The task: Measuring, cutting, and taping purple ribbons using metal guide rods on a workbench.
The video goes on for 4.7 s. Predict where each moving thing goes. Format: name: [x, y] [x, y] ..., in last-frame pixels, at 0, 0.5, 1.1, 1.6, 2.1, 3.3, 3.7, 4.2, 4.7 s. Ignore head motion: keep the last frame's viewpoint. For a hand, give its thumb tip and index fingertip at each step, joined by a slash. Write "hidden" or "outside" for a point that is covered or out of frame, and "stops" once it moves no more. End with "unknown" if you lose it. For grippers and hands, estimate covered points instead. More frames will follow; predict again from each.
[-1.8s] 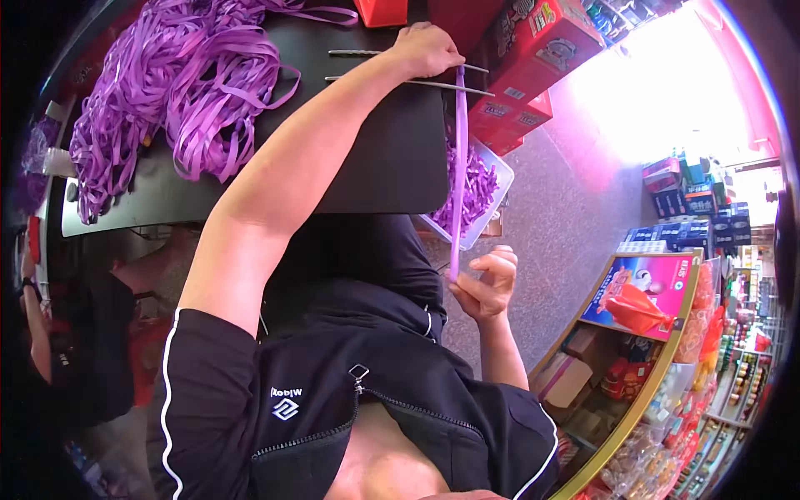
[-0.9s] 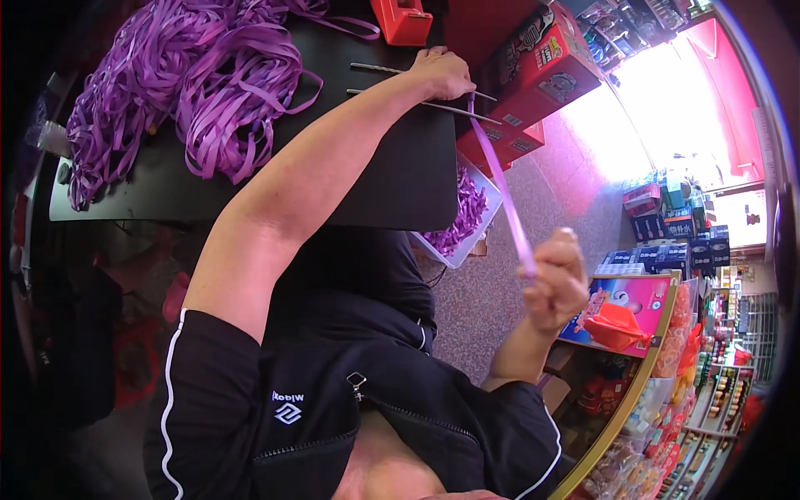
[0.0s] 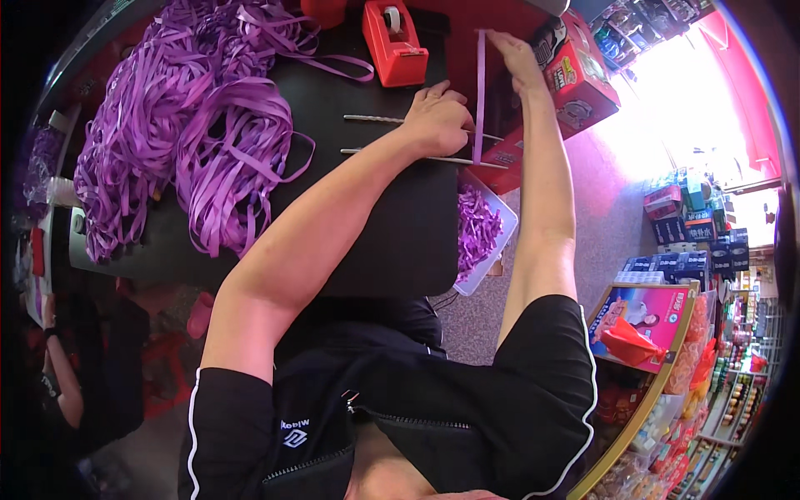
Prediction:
purple ribbon: [480, 100] [471, 151] [469, 195] [476, 192] [472, 194] [471, 129] [469, 146] [470, 149] [474, 152]
right hand: [490, 34]/[484, 31] [456, 148]/[452, 150] [469, 270]/[467, 257] [490, 257]/[485, 254] [469, 265]/[470, 261] [475, 94]/[466, 88] [465, 144]/[458, 141] [486, 173]/[467, 172] [486, 166]/[472, 173]

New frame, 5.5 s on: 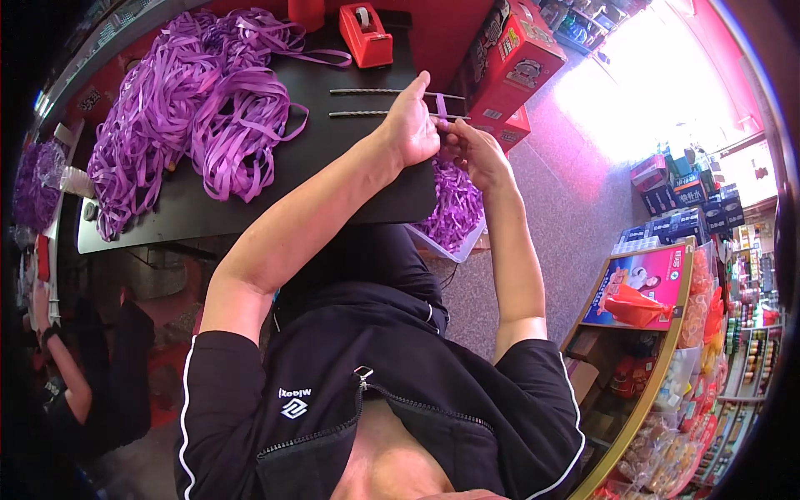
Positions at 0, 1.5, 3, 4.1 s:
piece of clear tape: hidden hidden [392, 41] [423, 80]
left hand: [426, 73]/[429, 95] [407, 71]/[435, 87] [405, 63]/[438, 72] [418, 77]/[439, 85]
right hand: [458, 120]/[444, 129] [377, 25]/[383, 32] [394, 43]/[394, 49] [427, 72]/[421, 73]

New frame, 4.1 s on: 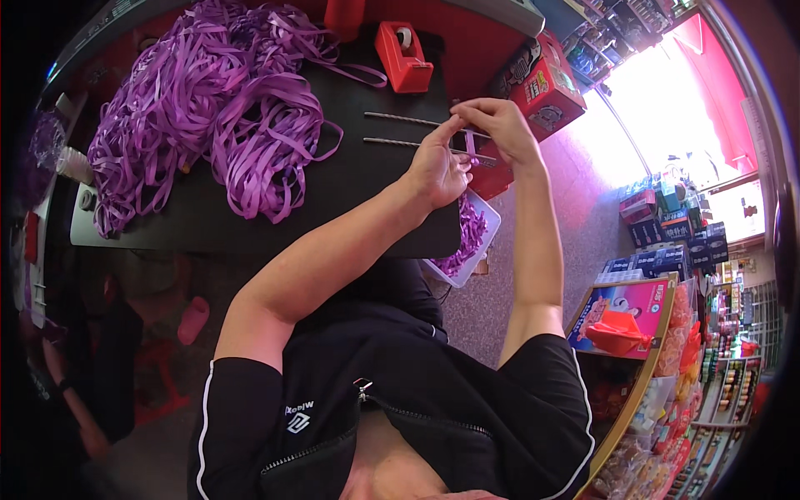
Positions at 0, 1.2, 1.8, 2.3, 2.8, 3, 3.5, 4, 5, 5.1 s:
piece of clear tape: [455, 116] [475, 134] [461, 133] [457, 138] hidden hidden hidden hidden hidden hidden
left hand: [453, 114]/[466, 120] [465, 130]/[470, 126] [454, 125]/[464, 121] [452, 124]/[465, 120] [456, 124]/[463, 123] [449, 124]/[459, 124] stops
right hand: [461, 109]/[454, 108] [490, 139]/[481, 136] [467, 139]/[472, 149] [461, 145]/[471, 148] [474, 151]/[460, 149] [457, 155]/[440, 145] [462, 155]/[447, 143] [470, 152]/[457, 146] [483, 145]/[465, 148] [488, 142]/[465, 148]

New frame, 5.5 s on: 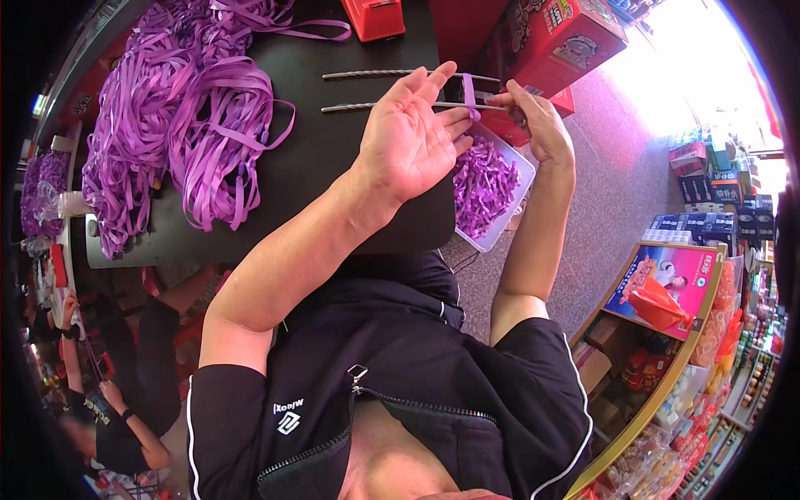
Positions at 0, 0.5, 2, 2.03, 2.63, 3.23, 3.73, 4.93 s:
right hand: [510, 84]/[493, 100] [503, 93]/[493, 97] [463, 102]/[448, 102] [466, 104]/[451, 104] [469, 94]/[484, 96] [504, 75]/[509, 79] [476, 93]/[487, 95] [489, 93]/[491, 95]

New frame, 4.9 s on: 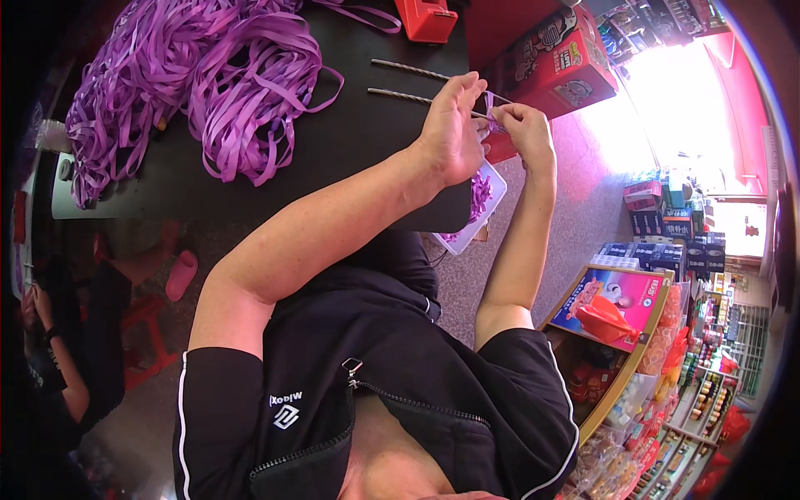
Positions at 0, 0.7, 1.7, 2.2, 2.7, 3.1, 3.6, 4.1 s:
purple ribbon: [490, 110] [487, 111] [487, 109] [542, 167] hidden hidden hidden hidden
purple ribbon: hidden hidden hidden hidden hidden hidden [299, 81] [351, 287]
left hand: [470, 75]/[488, 86] [466, 73]/[485, 84] [452, 119]/[451, 85] [458, 126]/[468, 92] [367, 315]/[381, 299] [292, 274]/[300, 269] [290, 269]/[297, 264] [323, 210]/[396, 214]
right hand: [498, 112]/[497, 115] [492, 103]/[478, 108] [487, 90]/[481, 84] [539, 149]/[534, 152] [527, 167]/[531, 158] [321, 109]/[318, 94] [299, 71]/[303, 69] [419, 364]/[415, 355]

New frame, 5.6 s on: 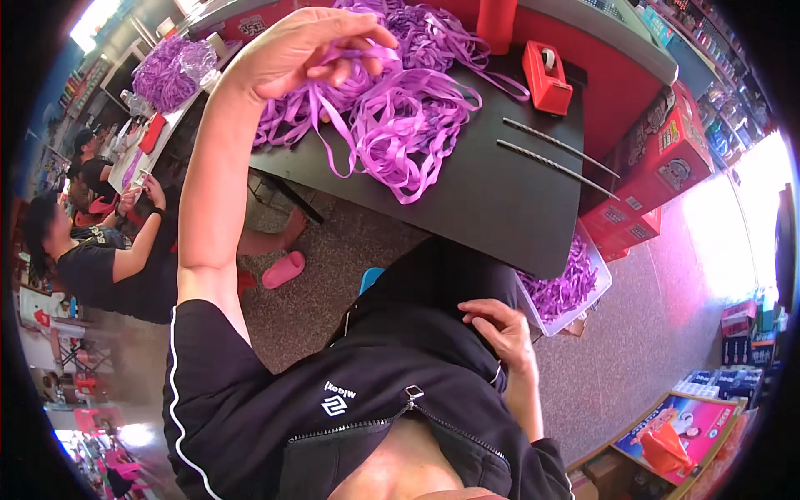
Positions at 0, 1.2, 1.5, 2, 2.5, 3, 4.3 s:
purple ribbon: [340, 94] [649, 266] [636, 244] [586, 173] [584, 174] [585, 177] [564, 209]
left hand: [366, 15]/[387, 45] [651, 239]/[662, 225] [658, 193]/[664, 191] [597, 145]/[599, 142] [591, 160]/[587, 157] stops
right hand: [477, 322]/[468, 310] [674, 241]/[664, 260] [665, 223]/[655, 226] [590, 184]/[582, 184] [585, 184]/[576, 181] [581, 177]/[582, 169] [542, 254]/[545, 253]

